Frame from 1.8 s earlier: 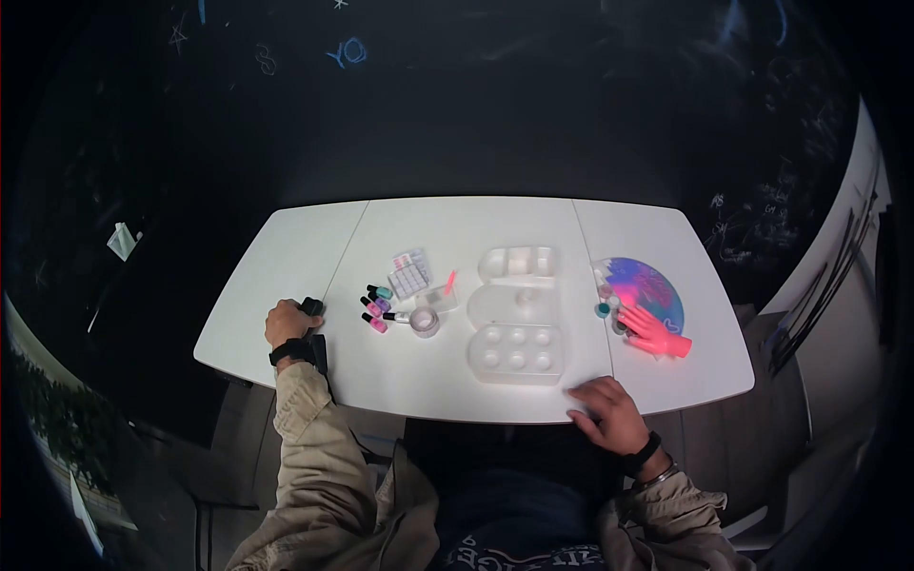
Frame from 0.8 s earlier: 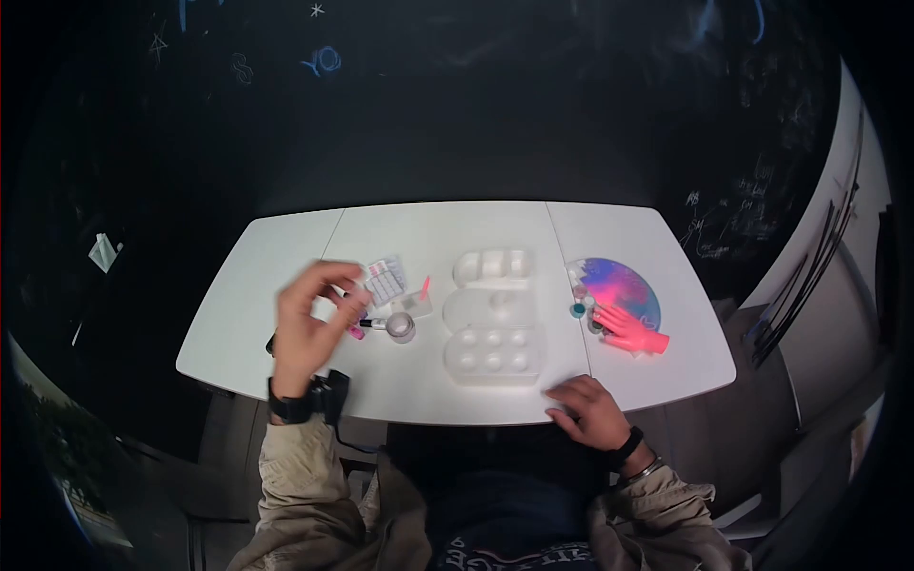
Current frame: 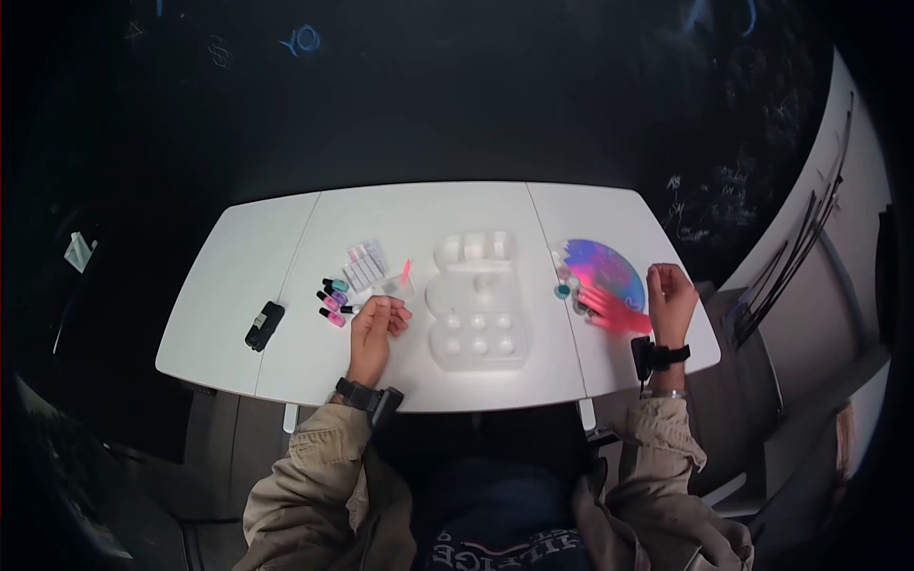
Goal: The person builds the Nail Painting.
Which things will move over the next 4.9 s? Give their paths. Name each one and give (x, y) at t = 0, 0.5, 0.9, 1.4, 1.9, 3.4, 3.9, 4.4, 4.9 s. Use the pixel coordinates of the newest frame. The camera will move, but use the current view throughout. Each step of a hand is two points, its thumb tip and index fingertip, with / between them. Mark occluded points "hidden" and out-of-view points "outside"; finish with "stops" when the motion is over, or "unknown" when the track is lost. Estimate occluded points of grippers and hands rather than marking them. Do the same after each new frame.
pink mannequin hand: (615, 314) (610, 308) (610, 303) (593, 264) (552, 263) (469, 298) (470, 302) (472, 300) (477, 306)
left hand: (383, 300)/(402, 307) (394, 305)/(411, 313) (408, 315)/(417, 315) (444, 348)/(439, 316) (443, 353)/(443, 324) (434, 339)/(436, 332) (436, 340)/(435, 334) (442, 344)/(439, 335) (422, 334)/(424, 328)
right hand: (654, 269)/(653, 270) (601, 321)/(622, 294) (605, 324)/(624, 290) (626, 252)/(593, 251) (569, 268)/(564, 255) (505, 311)/(492, 285) (506, 315)/(492, 288) (505, 317)/(495, 291) (562, 297)/(567, 270)

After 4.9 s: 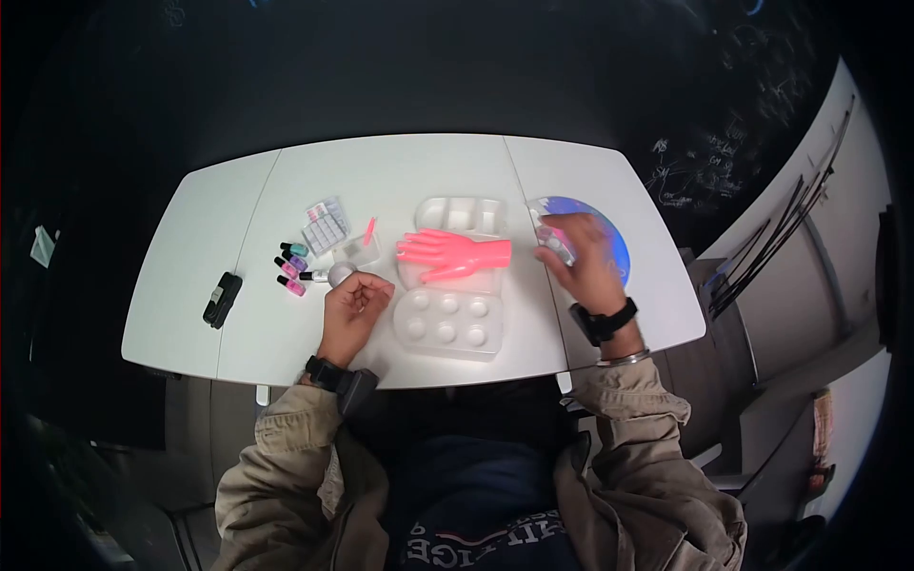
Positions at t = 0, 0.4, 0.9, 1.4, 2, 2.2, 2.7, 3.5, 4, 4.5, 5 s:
holographic semicircular panel: (594, 228) (594, 228) (583, 238) (592, 226) (553, 174) (444, 223) (404, 254) (461, 291) (572, 244) (537, 269) (526, 271)
left hand: (386, 293)/(388, 287) (377, 286)/(379, 281) (369, 285)/(371, 280) (369, 286)/(368, 280) (370, 290)/(381, 280) (342, 280)/(371, 267) (334, 280)/(347, 248) (343, 276)/(373, 270) (352, 274)/(367, 265) (362, 279)/(381, 283) (365, 281)/(381, 287)
right hand: (540, 252)/(545, 223) (599, 284)/(608, 262) (594, 289)/(604, 281) (617, 272)/(619, 268) (626, 245)/(622, 223) (548, 280)/(534, 260) (496, 321)/(491, 315) (494, 313)/(522, 235) (591, 249)/(620, 199) (562, 258)/(586, 212) (544, 257)/(564, 213)

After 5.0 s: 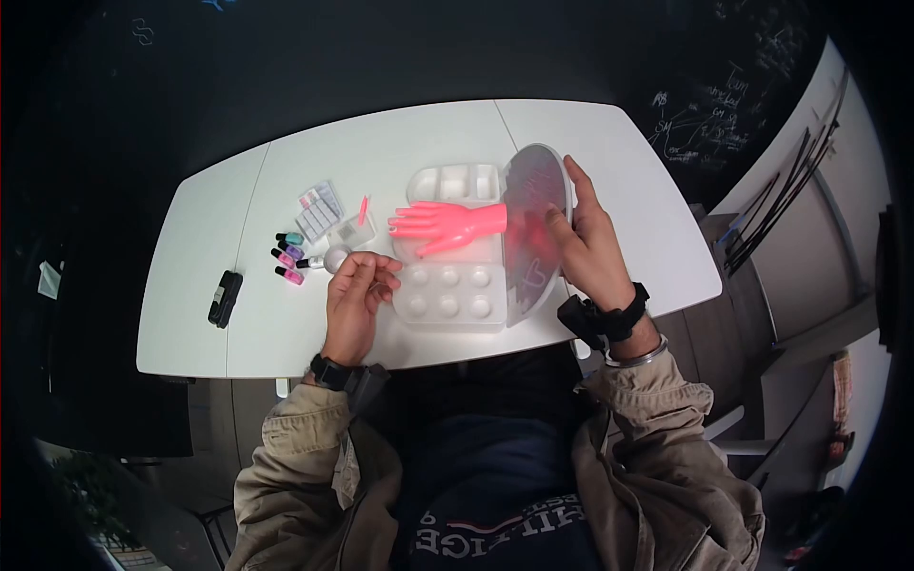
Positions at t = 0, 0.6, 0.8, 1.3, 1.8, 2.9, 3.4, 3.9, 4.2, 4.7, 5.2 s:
pink mannequin hand: (450, 226) (450, 226) (450, 226) (450, 226) (450, 226) (450, 226) (458, 249) (455, 235) (451, 237) (444, 235) (435, 234)
holographic semicircular panel: (536, 231) (525, 225) (520, 224) (508, 216) (512, 223) (515, 208) (515, 195) (478, 168) (470, 170) (449, 164) (435, 164)
white compartment tray base: (450, 254) (450, 254) (450, 254) (450, 254) (450, 254) (450, 254) (468, 266) (458, 251) (455, 250) (446, 247) (439, 247)
left hand: (364, 259)/(382, 263) (404, 290)/(395, 266) (407, 294)/(396, 267) (408, 294)/(396, 268) (407, 294)/(397, 267) (408, 292)/(401, 270) (389, 277)/(387, 265) (398, 289)/(395, 269) (386, 289)/(391, 275) stops
right hand: (551, 213)/(569, 165) (538, 205)/(550, 163) (531, 207)/(542, 165) (505, 220)/(519, 171) (505, 215)/(513, 174) (507, 217)/(514, 170) (538, 209)/(546, 178) (549, 205)/(540, 181) (581, 196)/(578, 169) (581, 220)/(580, 197) (581, 235)/(581, 209)

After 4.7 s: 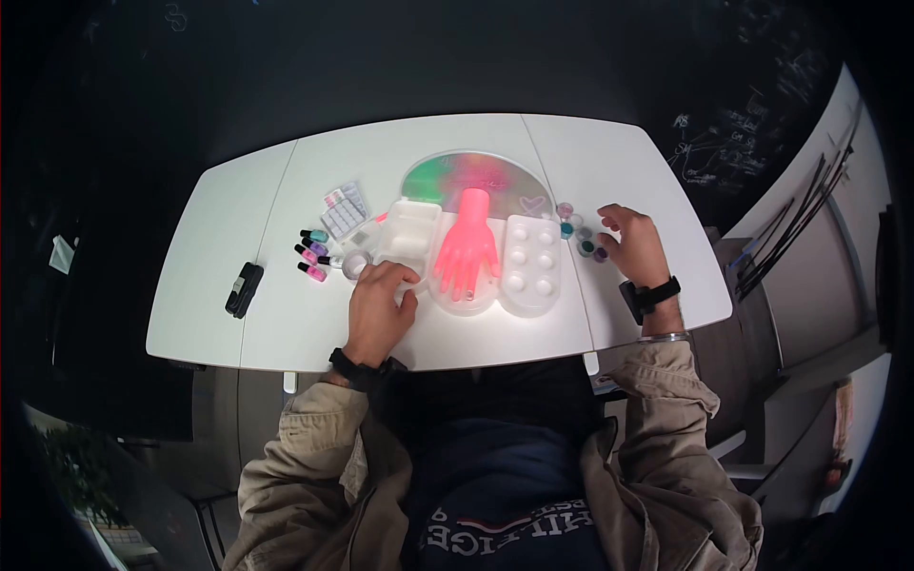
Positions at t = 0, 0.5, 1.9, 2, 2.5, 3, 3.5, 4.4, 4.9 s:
purple glitter pot: (600, 254) (598, 255) (531, 240) (528, 236) (505, 226) stops
right hand: (601, 237)/(601, 214) (599, 251)/(601, 227) (537, 250)/(532, 234) (536, 249)/(531, 234) (526, 253)/(511, 226) (518, 256)/(507, 228) (528, 249)/(513, 223) (598, 229)/(586, 201) (582, 241)/(572, 215)

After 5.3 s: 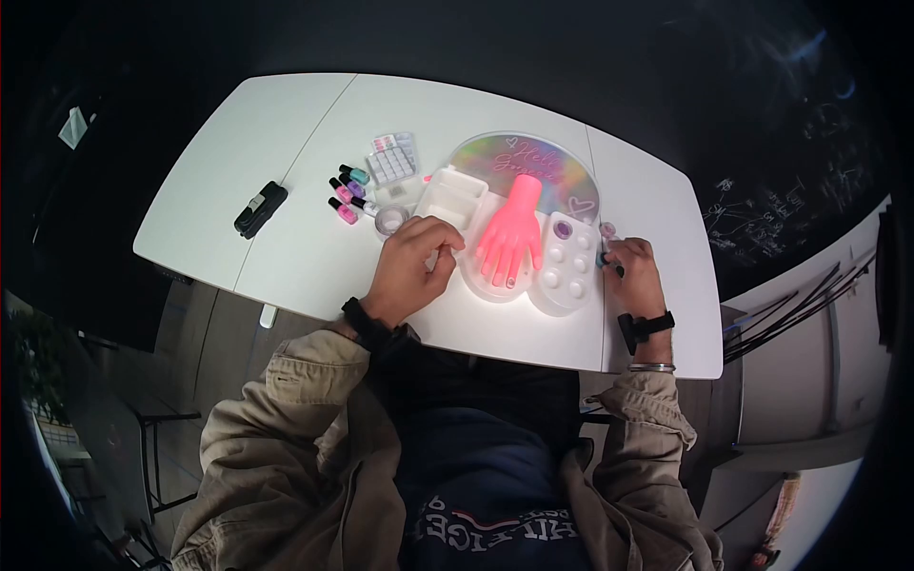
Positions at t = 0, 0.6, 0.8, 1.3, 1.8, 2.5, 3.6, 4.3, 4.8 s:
teal glitter pot: (604, 256) (595, 249) (572, 252) (578, 256) (583, 261) stops
green glitter pot: (618, 270) (618, 270) hidden hidden hidden hidden (622, 268) (584, 246) (565, 250)
right hand: (609, 270)/(609, 252) (599, 262)/(601, 249) (578, 266)/(580, 255) (581, 266)/(581, 251) (588, 272)/(591, 264) (590, 271)/(594, 259) (620, 273)/(628, 264) (585, 259)/(593, 250) (570, 262)/(572, 253)

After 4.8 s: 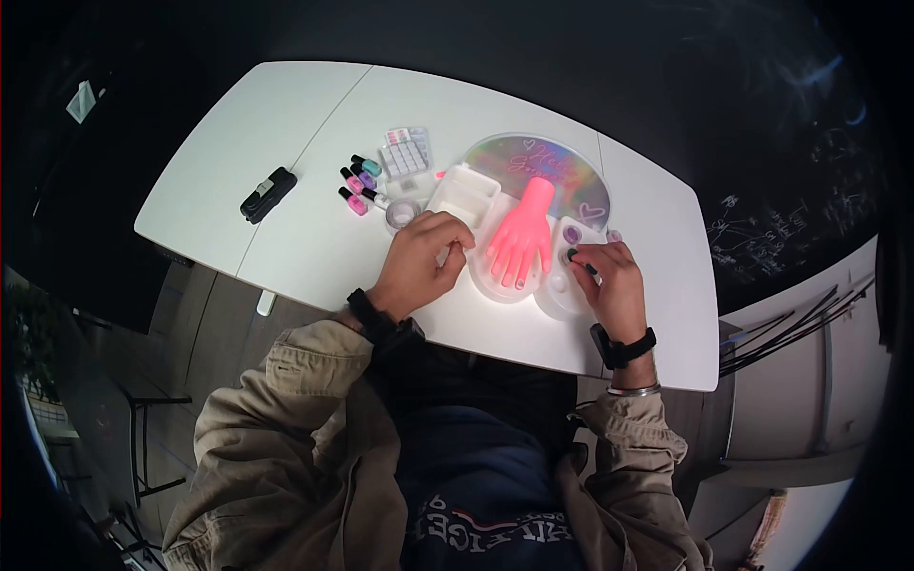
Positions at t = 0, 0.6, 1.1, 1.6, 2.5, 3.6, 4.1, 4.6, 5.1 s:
silver glitter pot: hidden hidden (624, 265) (626, 265) (613, 257) (562, 280) stops
right hand: (577, 266)/(580, 258) (579, 268)/(574, 258) (628, 263)/(631, 250) (628, 275)/(632, 261) (616, 267)/(619, 257) (567, 291)/(571, 283) (614, 274)/(612, 262) (623, 280)/(626, 252) (623, 279)/(625, 274)

